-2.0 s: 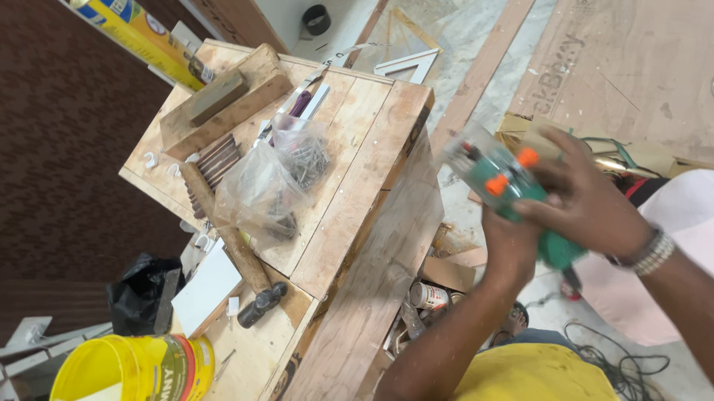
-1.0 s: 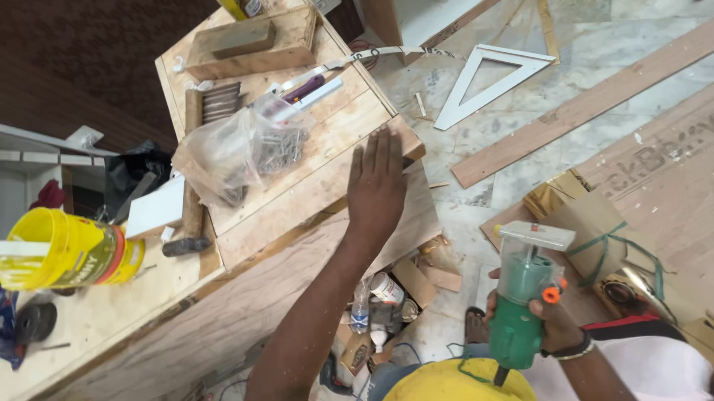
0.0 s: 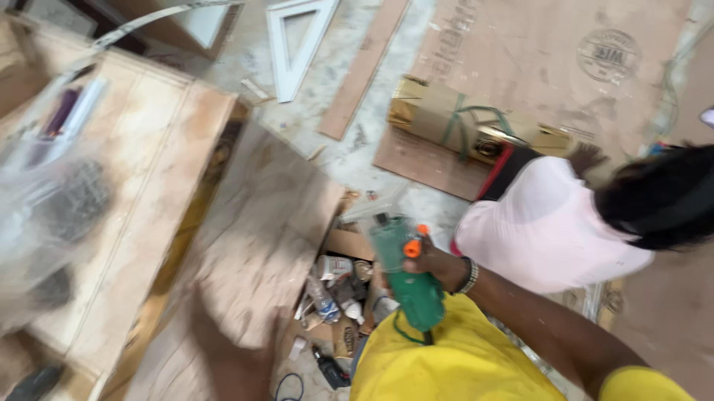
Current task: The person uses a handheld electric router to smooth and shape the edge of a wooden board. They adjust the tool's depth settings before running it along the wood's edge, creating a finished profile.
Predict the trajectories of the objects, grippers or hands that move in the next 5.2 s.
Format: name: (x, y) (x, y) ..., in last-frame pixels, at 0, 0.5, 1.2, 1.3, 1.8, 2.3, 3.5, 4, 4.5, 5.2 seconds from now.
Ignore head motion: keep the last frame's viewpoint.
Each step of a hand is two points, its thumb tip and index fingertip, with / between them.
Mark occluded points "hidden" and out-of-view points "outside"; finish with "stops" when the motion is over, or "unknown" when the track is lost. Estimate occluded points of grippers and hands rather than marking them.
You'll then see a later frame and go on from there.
green handheld trim router: (405, 271) outside outside outside outside outside outside outside outside outside
left hand: (286, 320)/(216, 292) outside outside outside/(273, 392) outside/(269, 387) outside outside outside outside outside
right hand: (408, 267)/(383, 259) outside/(335, 391) outside outside outside outside outside outside outside outside

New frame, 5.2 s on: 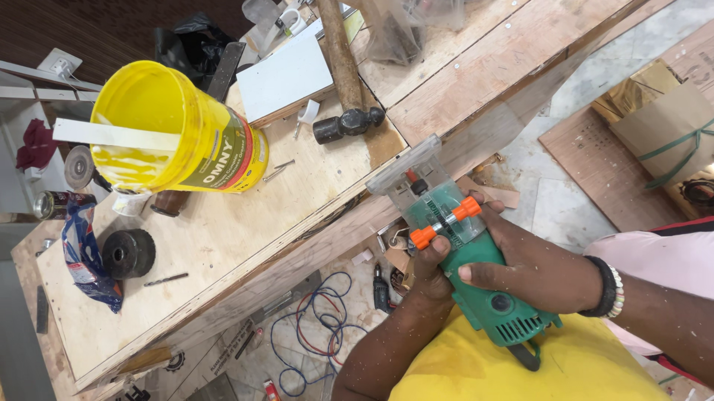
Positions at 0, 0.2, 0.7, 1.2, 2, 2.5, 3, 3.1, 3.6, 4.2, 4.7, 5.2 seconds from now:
green handheld trim router: (465, 250) (469, 249) (479, 245) (472, 249) (463, 254) (458, 255) (456, 258) (455, 257) (453, 258) (447, 261) stops
left hand: (439, 243)/(471, 194) (443, 238)/(478, 194) (453, 238)/(486, 190) (446, 243)/(479, 193) (438, 247)/(469, 197) (431, 248)/(464, 197) (428, 250)/(463, 199) (429, 250)/(464, 200) (427, 253)/(459, 200) (422, 255)/(452, 201) stops
right hand: (463, 274)/(447, 207) (468, 270)/(451, 210) (480, 268)/(468, 212) (471, 273)/(454, 208) (463, 278)/(448, 214) (453, 279)/(444, 209) (452, 281)/(441, 212) (448, 281)/(436, 213) (449, 282)/(442, 214) (442, 284)/(437, 221) stops

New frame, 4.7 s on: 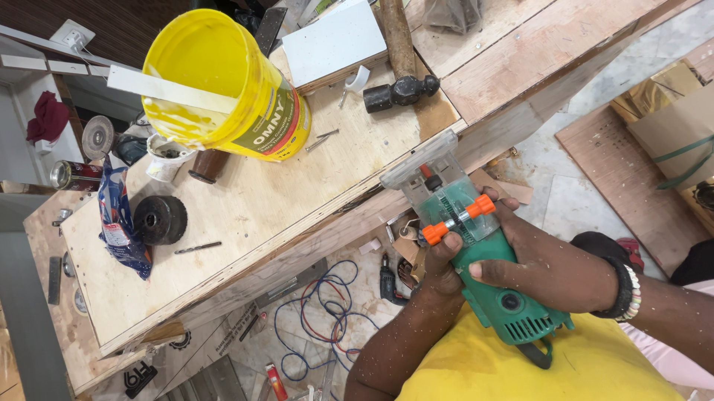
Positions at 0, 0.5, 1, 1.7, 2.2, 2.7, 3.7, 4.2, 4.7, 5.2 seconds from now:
green handheld trim router: (475, 248) (473, 249) (471, 248) (470, 256) (465, 259) (463, 261) (456, 265) (454, 265) (451, 268) (446, 272)
left hand: (454, 240)/(484, 189) (451, 240)/(482, 190) (447, 239)/(478, 191) (445, 248)/(475, 198) (442, 250)/(473, 198) (439, 251)/(468, 200) (432, 255)/(461, 203) (430, 256)/(459, 204) (427, 259)/(458, 207) (419, 262)/(451, 210)
right hand: (469, 269)/(459, 210) (470, 271)/(459, 210) (467, 271)/(460, 207) (468, 279)/(468, 206) (463, 281)/(462, 211) (459, 283)/(453, 210) (450, 286)/(451, 210) (447, 287)/(446, 211) (449, 290)/(447, 216) (444, 293)/(448, 216)

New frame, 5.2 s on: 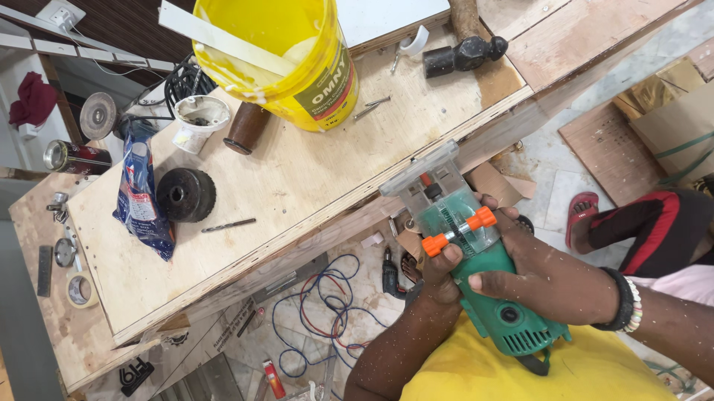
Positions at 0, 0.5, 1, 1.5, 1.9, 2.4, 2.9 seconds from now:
green handheld trim router: (476, 260) (466, 263) (462, 269) (459, 274) (465, 273) (462, 271) (476, 263)
left hand: (454, 249)/(480, 196) (444, 252)/(470, 198) (439, 261)/(469, 207) (434, 267)/(466, 211) (440, 267)/(469, 211) (433, 266)/(468, 214) (450, 257)/(481, 210)
right hand: (476, 281)/(474, 204) (466, 285)/(464, 206) (461, 293)/(457, 214) (460, 295)/(458, 223) (464, 295)/(454, 236) (461, 292)/(453, 236) (472, 284)/(467, 238)

